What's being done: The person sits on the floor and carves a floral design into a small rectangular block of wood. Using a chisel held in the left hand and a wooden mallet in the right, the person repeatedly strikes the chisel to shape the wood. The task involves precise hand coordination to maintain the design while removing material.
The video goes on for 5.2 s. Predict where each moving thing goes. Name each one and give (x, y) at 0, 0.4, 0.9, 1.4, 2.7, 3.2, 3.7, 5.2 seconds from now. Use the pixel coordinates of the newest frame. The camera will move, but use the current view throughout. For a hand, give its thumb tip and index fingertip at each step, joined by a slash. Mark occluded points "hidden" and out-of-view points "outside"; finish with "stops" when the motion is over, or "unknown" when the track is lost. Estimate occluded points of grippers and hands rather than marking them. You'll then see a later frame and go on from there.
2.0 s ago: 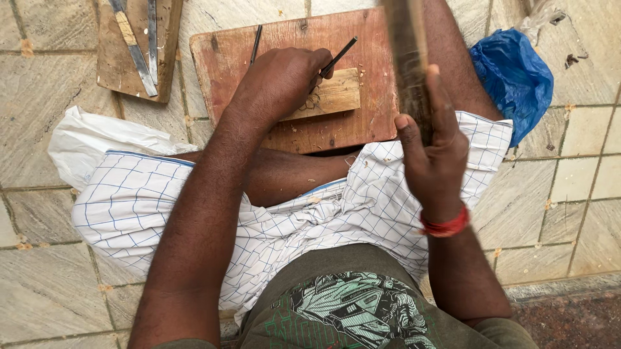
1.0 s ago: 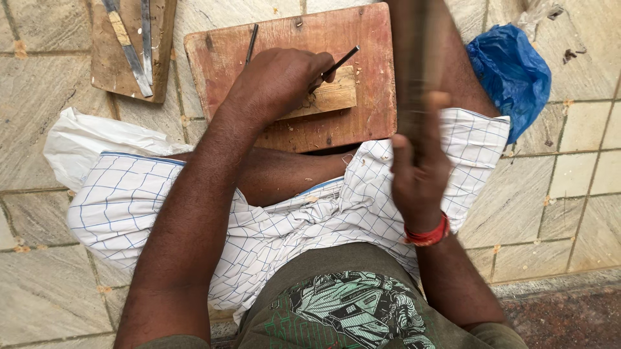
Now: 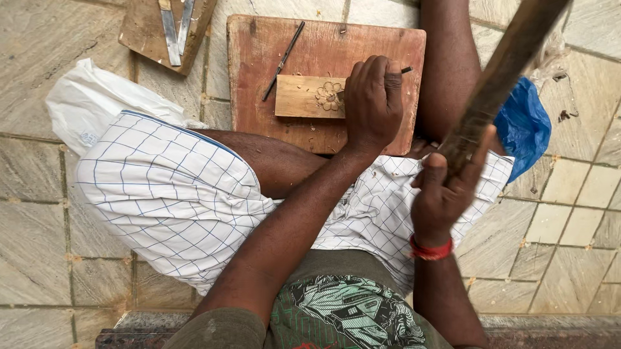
long wooden mallet: (500, 78) (423, 67) (496, 73) (482, 74) (530, 92) (432, 69) (471, 84) (414, 120)
dark metal carving chisel: (374, 82) (370, 84) (388, 102) (384, 105) (374, 102) (367, 106) (355, 118) (355, 123)
left hand: (394, 65)/(391, 75) (396, 67)/(391, 72) (413, 97)/(404, 101) (413, 97)/(406, 108) (396, 93)/(389, 106) (374, 113)/(377, 100) (371, 127)/(369, 121) (359, 136)/(364, 127)
right hand: (433, 152)/(479, 126) (417, 151)/(453, 119) (437, 154)/(483, 128) (435, 157)/(480, 130) (417, 173)/(457, 149) (388, 173)/(422, 145) (405, 181)/(444, 156) (373, 176)/(375, 177)

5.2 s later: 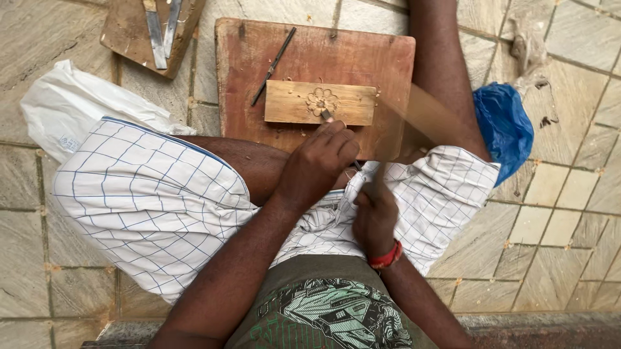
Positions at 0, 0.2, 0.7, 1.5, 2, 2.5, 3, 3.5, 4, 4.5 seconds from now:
long wooden mallet: (400, 136) (428, 186) (408, 119) (247, 216) (243, 211) (260, 154) (233, 192) (225, 140) (218, 120) (261, 117)
dark metal carving chisel: (342, 140) (339, 137) (329, 140) (314, 144) (316, 142) (296, 129) (276, 116) (285, 119) stops
left hand: (346, 153)/(351, 144) (341, 148)/(344, 144) (326, 134)/(338, 128) (310, 157)/(324, 147) (317, 169)/(322, 147) (318, 141)/(323, 132) (289, 116)/(278, 126) (299, 116)/(294, 125) (299, 116)/(291, 122) (302, 114)/(296, 120)
right hand: (361, 191)/(362, 192) (365, 193)/(358, 196) (367, 191)/(374, 186) (330, 234)/(331, 228) (323, 222)/(327, 199) (326, 203)/(329, 195) (314, 225)/(314, 214) (308, 208)/(295, 182) (301, 201)/(280, 173) (313, 197)/(295, 163)

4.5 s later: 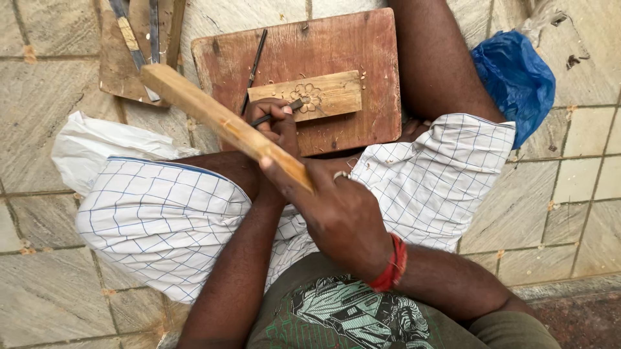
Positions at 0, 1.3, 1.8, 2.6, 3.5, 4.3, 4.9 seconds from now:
long wooden mallet: (228, 124) (233, 91) (172, 56) (184, 35) (268, 26) (333, 37) (365, 43)
dark metal carving chisel: (276, 114) (274, 100) (266, 93) (272, 75) (277, 67) (282, 58) (299, 57)
left hand: (288, 108)/(283, 116) (287, 98)/(269, 88) (280, 93)/(261, 82) (284, 79)/(269, 71) (288, 76)/(279, 63) (293, 68)/(289, 52) (305, 73)/(299, 63)
right hand: (297, 192)/(268, 163) (298, 99)/(271, 66) (339, 102)/(325, 54) (302, 78)/(275, 45) (325, 65)/(308, 29) (386, 86)/(393, 41) (398, 86)/(407, 43)

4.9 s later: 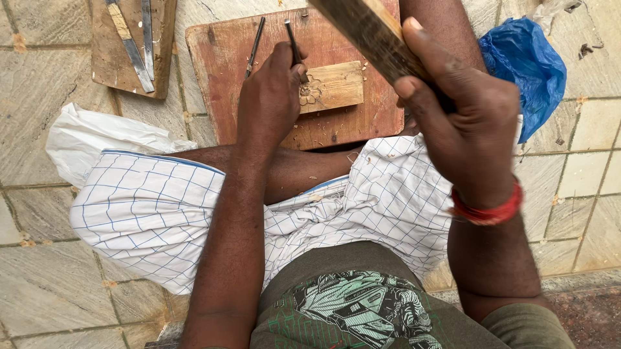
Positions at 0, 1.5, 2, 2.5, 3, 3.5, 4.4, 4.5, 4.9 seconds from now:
long wooden mallet: (364, 34) (402, 55) (411, 61) (366, 63) (393, 54) (411, 45) (435, 55) (400, 54) (460, 41)
dark metal carving chisel: (296, 50) (316, 54) (334, 66) (332, 70) (345, 83) stops
left hand: (303, 67)/(296, 57) (313, 68)/(316, 61) (323, 71)/(326, 73) (326, 80)/(328, 63) (370, 80)/(369, 68) (363, 82)/(366, 79) (359, 84)/(366, 82) (361, 84)/(368, 85) (358, 86)/(362, 87)
right hand: (396, 78)/(406, 33) (419, 130)/(443, 85) (403, 138)/(440, 99) (379, 139)/(400, 100) (395, 150)/(425, 107) (400, 143)/(436, 105) (403, 151)/(443, 120) (393, 152)/(420, 121) (402, 155)/(438, 129)

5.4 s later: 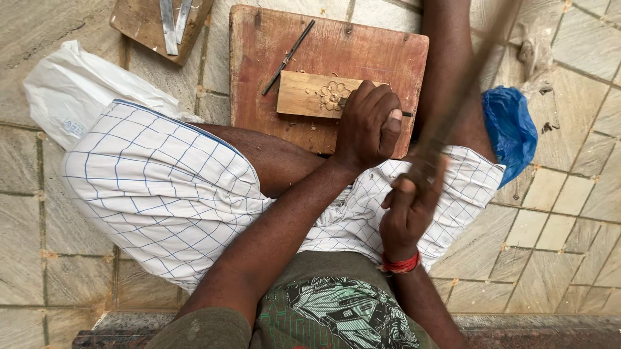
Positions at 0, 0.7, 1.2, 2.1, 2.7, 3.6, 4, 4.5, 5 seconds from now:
long wooden mallet: (464, 89) (447, 102) (499, 124) (479, 131) (429, 107) (236, 197) (219, 170) (279, 118) (442, 104)
dark metal carving chisel: (376, 109) (363, 126) (360, 126) (359, 126) (362, 126) (312, 127) (311, 121) (313, 125) (309, 56)
left hand: (398, 112)/(392, 114) (376, 137)/(386, 119) (373, 133)/(382, 116) (373, 138)/(381, 122) (373, 141)/(383, 122) (326, 128)/(329, 133) (322, 120)/(321, 130) (322, 120)/(322, 127) (327, 66)/(323, 58)
right hand: (407, 182)/(442, 161) (397, 189)/(431, 164) (398, 209)/(451, 195) (385, 194)/(428, 186) (384, 192)/(404, 170) (328, 225)/(336, 209) (320, 222)/(334, 204) (343, 203)/(330, 176) (416, 184)/(453, 152)

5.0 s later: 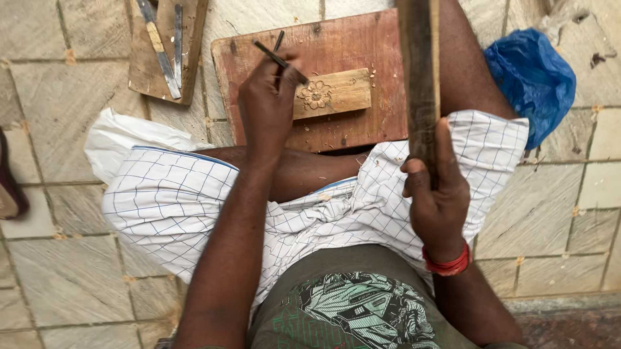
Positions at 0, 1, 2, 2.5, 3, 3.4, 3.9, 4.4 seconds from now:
long wooden mallet: (420, 73) (377, 81) (372, 64) (275, 55) (338, 54) (408, 73) (406, 80) (389, 81)
dark metal carving chisel: (280, 61) (301, 73) (283, 78) (291, 80) (298, 83) (283, 71) (316, 60) (317, 72)
left hand: (299, 65)/(297, 58) (314, 82)/(310, 77) (304, 74)/(302, 70) (315, 84)/(308, 73) (317, 83)/(312, 79) (302, 73)/(303, 69) (316, 77)/(319, 69) (317, 79)/(321, 73)
right hand: (411, 164)/(443, 124) (397, 165)/(433, 120) (400, 157)/(425, 114) (378, 146)/(375, 117) (389, 149)/(412, 113) (420, 154)/(445, 119) (419, 155)/(443, 120) (409, 168)/(432, 132)

